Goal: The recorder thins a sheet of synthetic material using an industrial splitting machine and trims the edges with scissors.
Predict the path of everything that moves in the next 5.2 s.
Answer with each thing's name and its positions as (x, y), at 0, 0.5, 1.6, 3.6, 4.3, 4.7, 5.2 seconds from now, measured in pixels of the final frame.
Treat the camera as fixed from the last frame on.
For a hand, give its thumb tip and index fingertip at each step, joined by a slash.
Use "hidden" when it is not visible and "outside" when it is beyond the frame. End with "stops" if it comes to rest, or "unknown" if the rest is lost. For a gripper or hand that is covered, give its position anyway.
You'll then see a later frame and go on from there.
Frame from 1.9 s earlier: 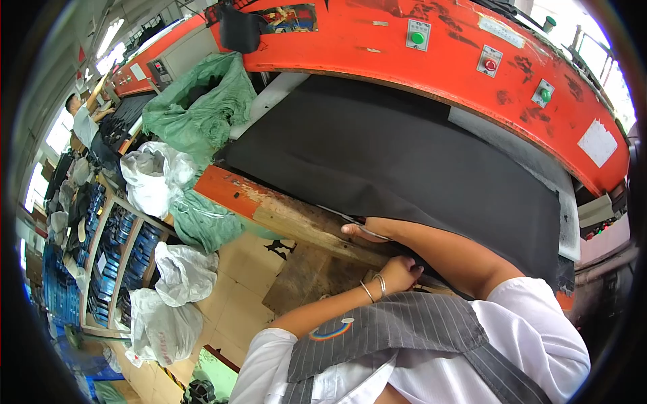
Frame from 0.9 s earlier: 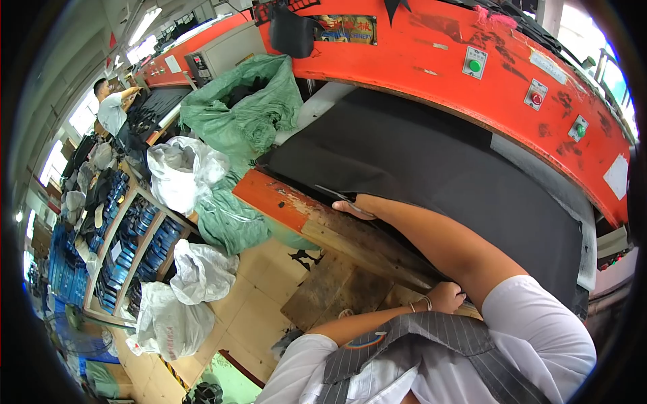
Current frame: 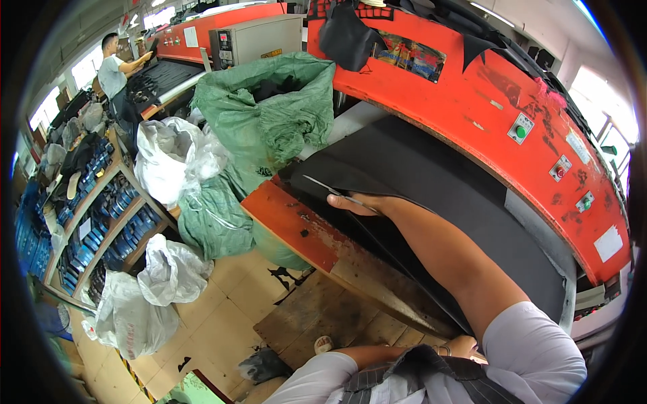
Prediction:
black synthetic sheet: (430, 194) (423, 187) (483, 261) (609, 211) (487, 299) (484, 297) (476, 292)
metal scissors: (337, 193) (305, 190) hidden hidden hidden hidden hidden
left hand: (460, 346)/(461, 337) (420, 342)/(423, 330) (457, 344)/(434, 345) unknown
right hand: (330, 203)/(336, 201) (299, 198)/(307, 196) (617, 140)/(617, 132) unknown

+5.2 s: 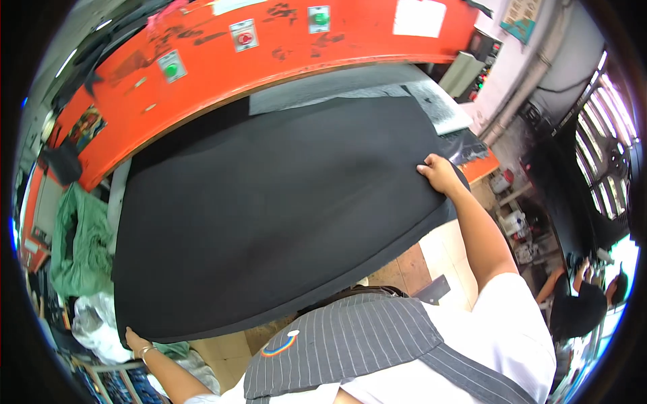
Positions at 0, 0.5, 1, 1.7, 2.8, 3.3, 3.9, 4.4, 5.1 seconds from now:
black synthetic sheet: (278, 212) (311, 191) (340, 186) (280, 191) (277, 193) (332, 159) (305, 139) (281, 184) (292, 192)
left hand: (124, 304)/(129, 305) (148, 265)/(145, 260) (149, 242)/(155, 254) (151, 249)/(158, 255) (136, 293)/(128, 284) (210, 252)/(200, 253) (180, 220)/(176, 223) (134, 245)/(124, 244) (140, 181)/(132, 178)
right hand: (430, 167)/(436, 164) (453, 160)/(460, 161) (460, 179)/(467, 181) (482, 195)/(484, 193) (436, 181)/(440, 174) (501, 157)/(497, 158) (459, 114)/(458, 114) (463, 134)/(466, 133) (461, 147)/(459, 152)

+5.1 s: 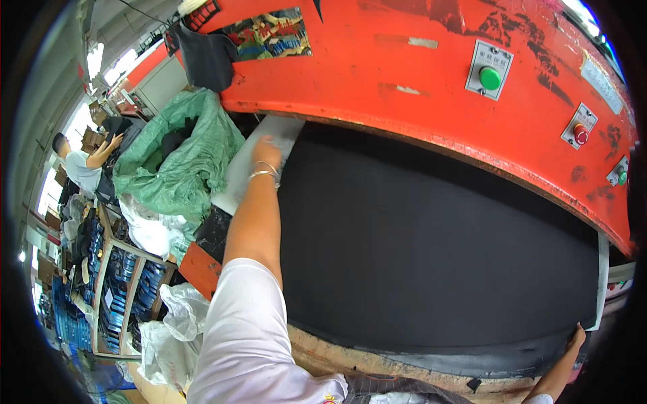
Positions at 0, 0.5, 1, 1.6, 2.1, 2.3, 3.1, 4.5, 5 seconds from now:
black synthetic sheet: (430, 242) (437, 249) (494, 244) (540, 264) (546, 260) (543, 263) (530, 255) (496, 241) (510, 243)
left hand: (283, 147)/(273, 135) (287, 237)/(286, 226) (281, 185)/(269, 179) (355, 236)/(334, 221) (468, 288)/(472, 269) (468, 284)/(469, 272) (473, 292)/(479, 287) (383, 245)/(397, 238) (372, 239)/(392, 228)
right hand: (578, 322)/(574, 322) (584, 325)/(583, 320) (582, 307)/(577, 306) (597, 305)/(599, 306) (604, 296)/(603, 297) (601, 304)/(594, 301) (582, 314)/(579, 314) (575, 310)/(573, 311) (575, 305)/(574, 306)

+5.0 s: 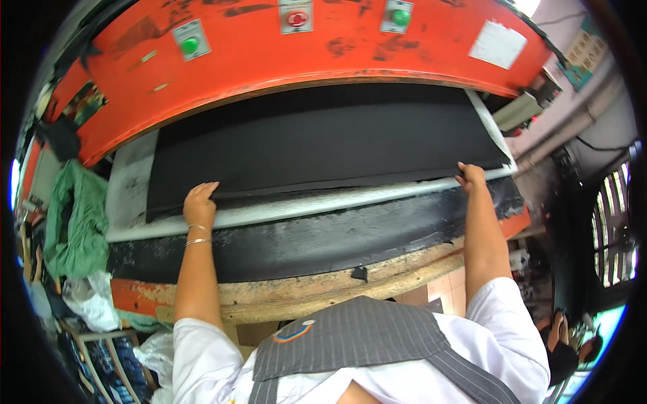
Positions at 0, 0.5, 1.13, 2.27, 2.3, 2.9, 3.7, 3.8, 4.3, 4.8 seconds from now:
black synthetic sheet: (323, 141) (351, 141) (400, 140) (376, 170) (376, 171) (392, 170) (398, 164) (399, 165) (404, 172) (404, 169)
left hand: (205, 199)/(214, 183) (211, 205)/(211, 184) (264, 193)/(258, 194) (207, 240)/(210, 244) (206, 245)/(209, 249) (232, 247)/(239, 250) (247, 246)/(254, 258) (246, 246)/(253, 256) (252, 244)/(259, 261) (263, 249)/(271, 261)
right hand: (459, 161)/(461, 163) (455, 166)/(461, 171) (481, 157)/(479, 164) (486, 239)/(479, 234) (489, 247)/(480, 242) (496, 229)/(488, 224) (500, 230)/(494, 216) (498, 229)/(494, 215) (485, 238)/(476, 231) (484, 232)/(476, 230)

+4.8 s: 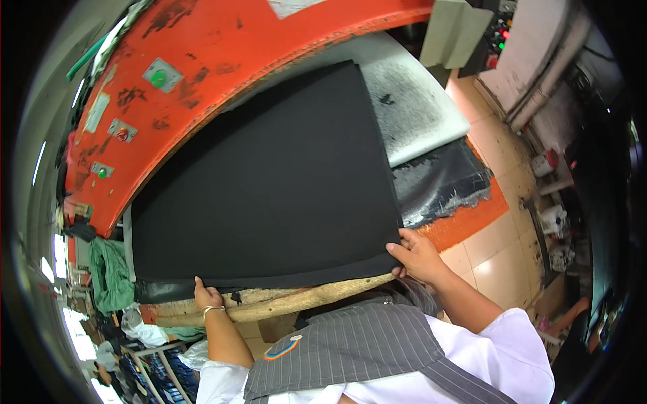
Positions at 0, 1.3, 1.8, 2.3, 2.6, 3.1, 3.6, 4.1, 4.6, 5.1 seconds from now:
black synthetic sheet: (273, 187) (222, 216) (212, 222) (216, 223) (219, 222) (217, 219) (216, 217) (198, 221) (207, 233) (225, 250)
left hand: (193, 275)/(199, 284) (185, 273)/(192, 274) (155, 261)/(157, 263) (156, 262)/(157, 264) (178, 272)/(178, 276) (183, 271)/(182, 275) (184, 259)/(176, 259) (167, 265)/(169, 261) (169, 292)/(177, 289) (205, 362)/(208, 361)
right hand: (390, 246)/(388, 239) (424, 187)/(424, 182) (428, 184)/(428, 179) (428, 182)/(429, 177) (431, 180)/(431, 175) (432, 179)/(432, 172) (436, 173)/(437, 167) (461, 182)/(442, 175) (499, 117)/(487, 121) (465, 156)/(458, 156)

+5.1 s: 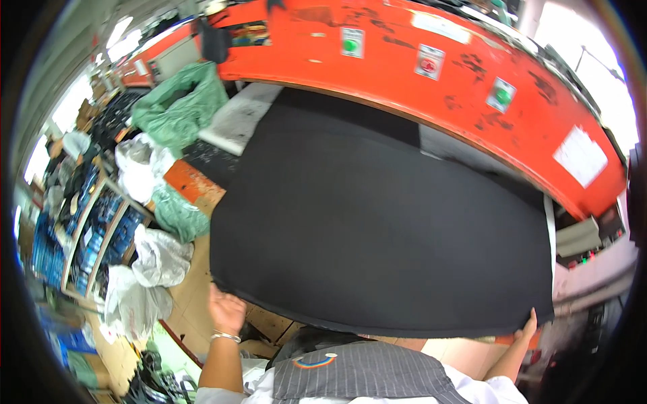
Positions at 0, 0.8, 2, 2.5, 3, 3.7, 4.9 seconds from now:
black synthetic sheet: (374, 227) (327, 221) (354, 218) (370, 223) (370, 217) (375, 214) (357, 214)
left hand: (211, 285)/(216, 288) (218, 233)/(225, 226) (263, 265)/(267, 266) (256, 181)/(258, 182) (237, 160)/(240, 161) (250, 178)/(247, 175) (253, 180)/(250, 174)
right hand: (533, 307)/(527, 304) (478, 303)/(477, 299) (462, 292)/(463, 286) (438, 298)/(446, 294) (413, 280)/(430, 263) (417, 295)/(432, 290) (421, 304)/(442, 303)

